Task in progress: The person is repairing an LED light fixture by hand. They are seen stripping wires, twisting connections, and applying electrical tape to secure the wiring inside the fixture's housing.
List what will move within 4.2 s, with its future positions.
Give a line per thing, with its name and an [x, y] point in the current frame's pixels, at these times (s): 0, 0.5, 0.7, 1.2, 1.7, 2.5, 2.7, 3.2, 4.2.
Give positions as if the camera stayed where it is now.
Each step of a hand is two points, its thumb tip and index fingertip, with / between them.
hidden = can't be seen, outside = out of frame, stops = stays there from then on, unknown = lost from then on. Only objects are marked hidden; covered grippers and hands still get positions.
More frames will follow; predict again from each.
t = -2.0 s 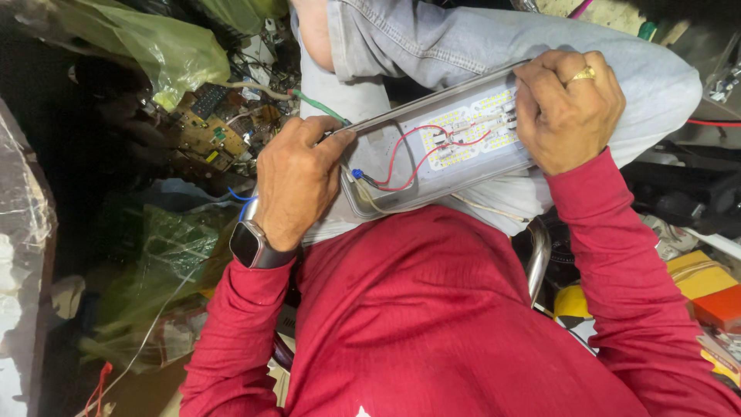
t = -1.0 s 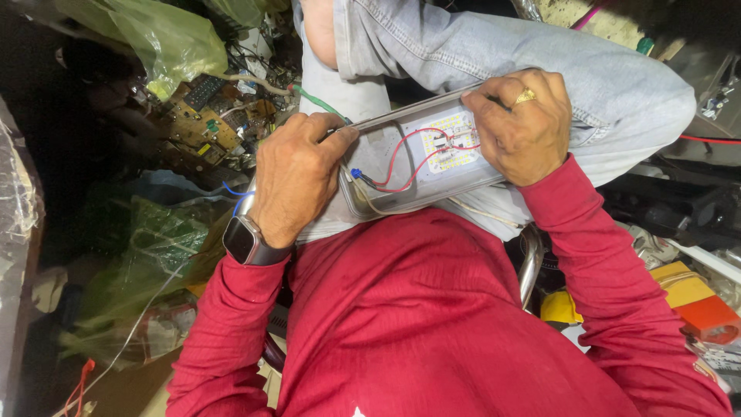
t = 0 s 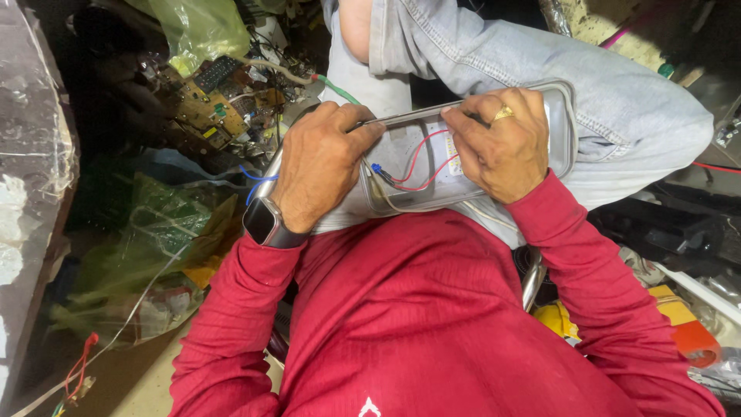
grey LED street light fixture: [442, 154] [435, 155] [433, 156] [439, 150] [436, 163] [454, 149] [455, 146] [456, 144] [463, 140]
left hand: [360, 143]/[380, 127] [357, 140]/[376, 124] [358, 138]/[376, 125] [362, 135]/[375, 125] [369, 139]/[378, 125] [377, 157]/[386, 119] stops
right hand: [454, 130]/[448, 113] [447, 125]/[438, 113] [440, 126]/[431, 115] [392, 196]/[393, 179] [372, 217]/[360, 207] [595, 182]/[585, 173] [589, 179]/[575, 165] [576, 180]/[562, 168] [608, 163]/[564, 153]

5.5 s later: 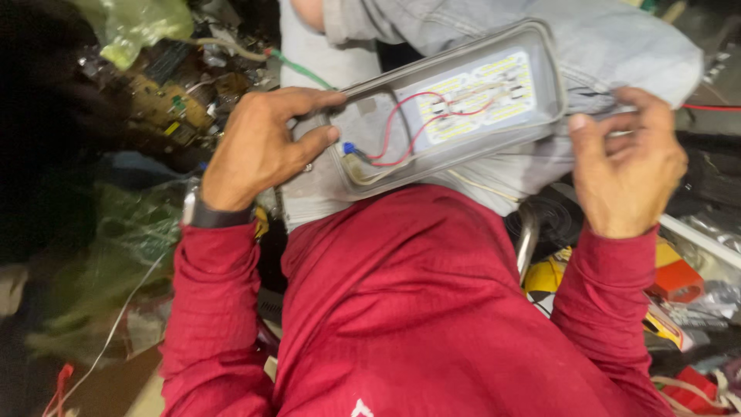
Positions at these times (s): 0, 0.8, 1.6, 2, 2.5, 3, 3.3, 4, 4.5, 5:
grey LED street light fixture: [431, 114] [399, 129] [399, 129] [404, 127] [404, 127] [401, 128] stops
left hand: [338, 131]/[345, 95] [311, 115]/[327, 99] [303, 143]/[297, 124] [332, 174]/[311, 133] [331, 172]/[316, 127] [333, 169]/[313, 125] [337, 180]/[311, 125] [332, 173]/[309, 119] [333, 173]/[307, 135] [326, 173]/[310, 140]
right hand: [572, 122]/[595, 103] [352, 201]/[338, 181] [358, 200]/[351, 185] [365, 191]/[359, 182] [375, 195]/[373, 188] [379, 194]/[367, 190] [378, 191]/[356, 191] [399, 191]/[375, 183] [360, 158]/[354, 149] [349, 103]/[339, 103]

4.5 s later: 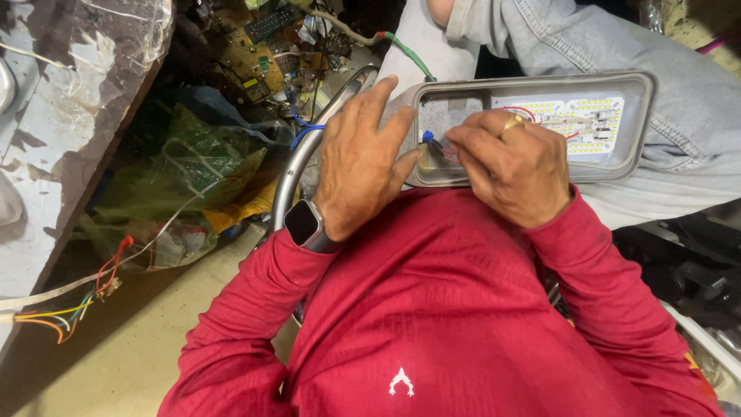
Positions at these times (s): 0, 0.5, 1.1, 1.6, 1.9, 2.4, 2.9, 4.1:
right hand: [453, 145]/[453, 135] [457, 94]/[448, 91] [459, 89]/[464, 89] [448, 95]/[452, 95] [431, 85]/[440, 86] [427, 90]/[435, 86] [444, 86]/[446, 85] [445, 106]/[450, 91]

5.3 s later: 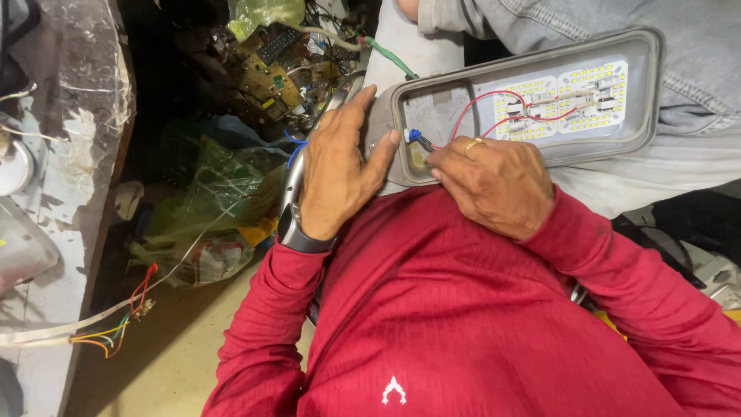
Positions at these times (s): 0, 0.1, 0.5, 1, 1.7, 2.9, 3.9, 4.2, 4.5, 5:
grey LED street light fixture: [496, 114] [497, 113] [495, 113] [498, 110] [491, 111] [480, 116] [474, 121] stops
right hand: [438, 174]/[431, 162] [430, 165]/[423, 151] [423, 157]/[408, 134] [428, 160]/[402, 129] [420, 156]/[401, 132] [413, 156]/[394, 133] [399, 116]/[407, 113] [399, 121]/[406, 122] stops

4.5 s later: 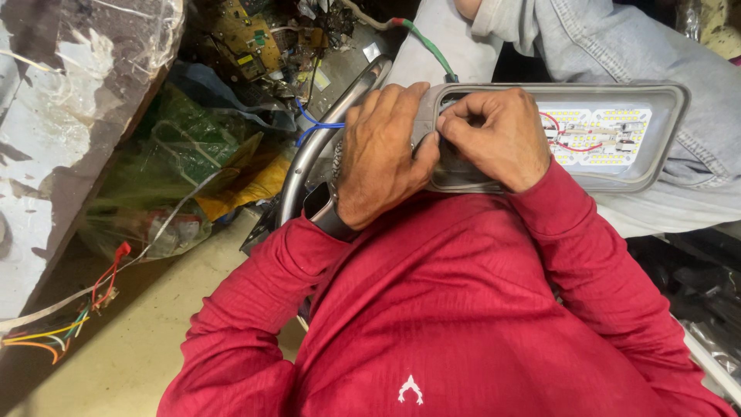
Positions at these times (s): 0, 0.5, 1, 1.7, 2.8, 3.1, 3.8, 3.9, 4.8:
left hand: [433, 138]/[423, 81] [432, 125]/[418, 89] [438, 127]/[420, 94] [435, 136]/[424, 86] [432, 182]/[433, 74] [433, 179]/[435, 68] [443, 204]/[449, 191] stops
right hand: [446, 119]/[447, 125] [444, 118]/[446, 119] [448, 164]/[449, 168] [440, 160]/[447, 169] [476, 203]/[459, 188] [495, 195]/[489, 177] [523, 191]/[509, 175] [522, 189]/[511, 177] [527, 214]/[511, 194]

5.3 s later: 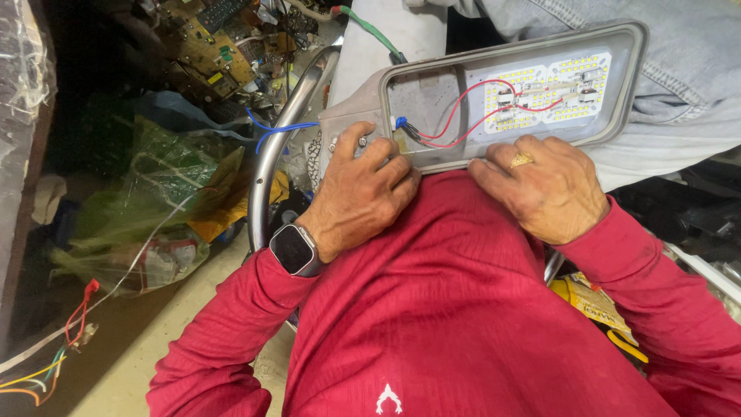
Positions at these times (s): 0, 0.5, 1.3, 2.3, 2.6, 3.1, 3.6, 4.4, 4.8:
grey LED street light fixture: [482, 102] [483, 100] [488, 97] [489, 99] [487, 100] [501, 102] [497, 101] stops
left hand: [405, 190]/[412, 175] [406, 187]/[416, 170] [404, 189]/[414, 172] [393, 181]/[400, 160] [404, 175]/[400, 162] [424, 175]/[417, 167] [429, 175]/[434, 165] [413, 183]/[422, 172] [415, 189]/[422, 171]
right hand: [496, 186]/[476, 166] [491, 176]/[473, 158] [486, 183]/[468, 168] [485, 182]/[468, 170] [482, 180]/[468, 169] [558, 151]/[564, 135] [550, 149]/[554, 144] [502, 173]/[502, 161] [508, 174]/[497, 158]

